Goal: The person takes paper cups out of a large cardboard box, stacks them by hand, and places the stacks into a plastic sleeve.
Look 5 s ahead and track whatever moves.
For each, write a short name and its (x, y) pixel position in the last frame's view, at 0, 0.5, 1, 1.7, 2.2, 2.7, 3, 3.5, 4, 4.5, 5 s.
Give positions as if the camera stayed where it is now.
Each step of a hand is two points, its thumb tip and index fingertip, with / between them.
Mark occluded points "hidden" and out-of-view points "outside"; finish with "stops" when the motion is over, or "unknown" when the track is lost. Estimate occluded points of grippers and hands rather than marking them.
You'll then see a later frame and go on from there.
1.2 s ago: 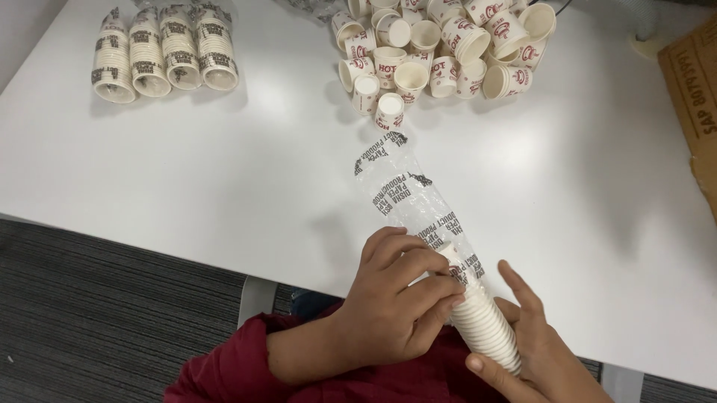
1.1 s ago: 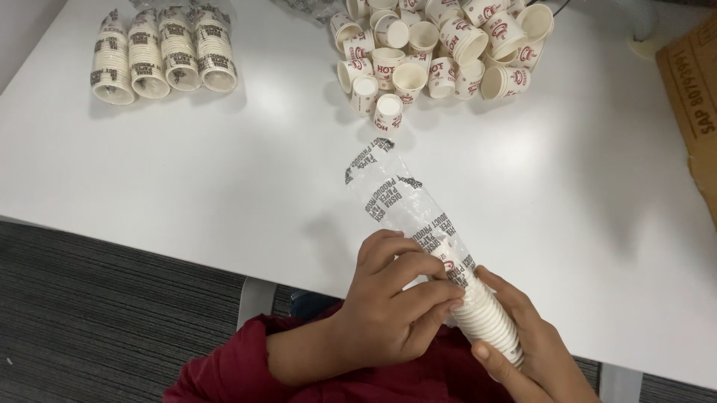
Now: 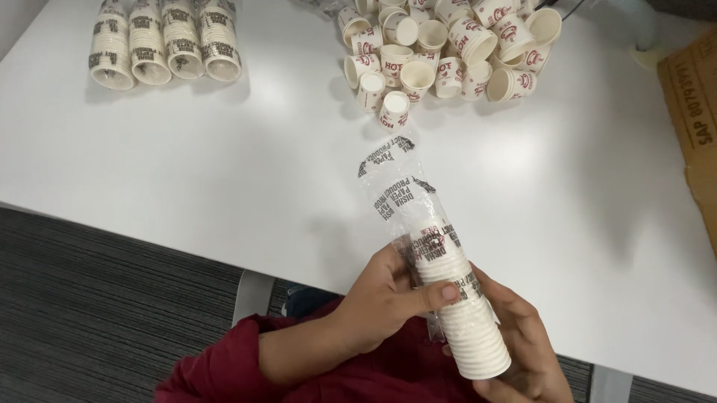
stack of white paper cups: (459, 302) (458, 307) (465, 309) (466, 305) (453, 277) (425, 250) (429, 257) (431, 258) (462, 298) (443, 277) (351, 238)
clear printed plastic sleeve: (426, 233) (444, 267) (455, 285) (466, 305) (460, 288) (433, 263) (434, 262) (431, 258) (462, 294) (443, 274) (352, 234)
left hand: (453, 292)/(456, 259) (471, 354)/(482, 321) (440, 299)/(437, 239) (455, 312)/(457, 266) (470, 321)/(470, 273) (438, 276)/(438, 247) (449, 292)/(445, 253) (453, 304)/(448, 251) (475, 366)/(481, 284) (460, 336)/(466, 310) (351, 289)/(350, 264)
right hand: (473, 356)/(493, 279) (468, 336)/(483, 291) (477, 327)/(494, 302) (489, 317)/(506, 311) (477, 307)/(497, 301) (497, 361)/(498, 363) (468, 336)/(480, 321) (470, 340)/(474, 330) (451, 337)/(494, 306) (449, 331)/(470, 297) (385, 312)/(377, 281)

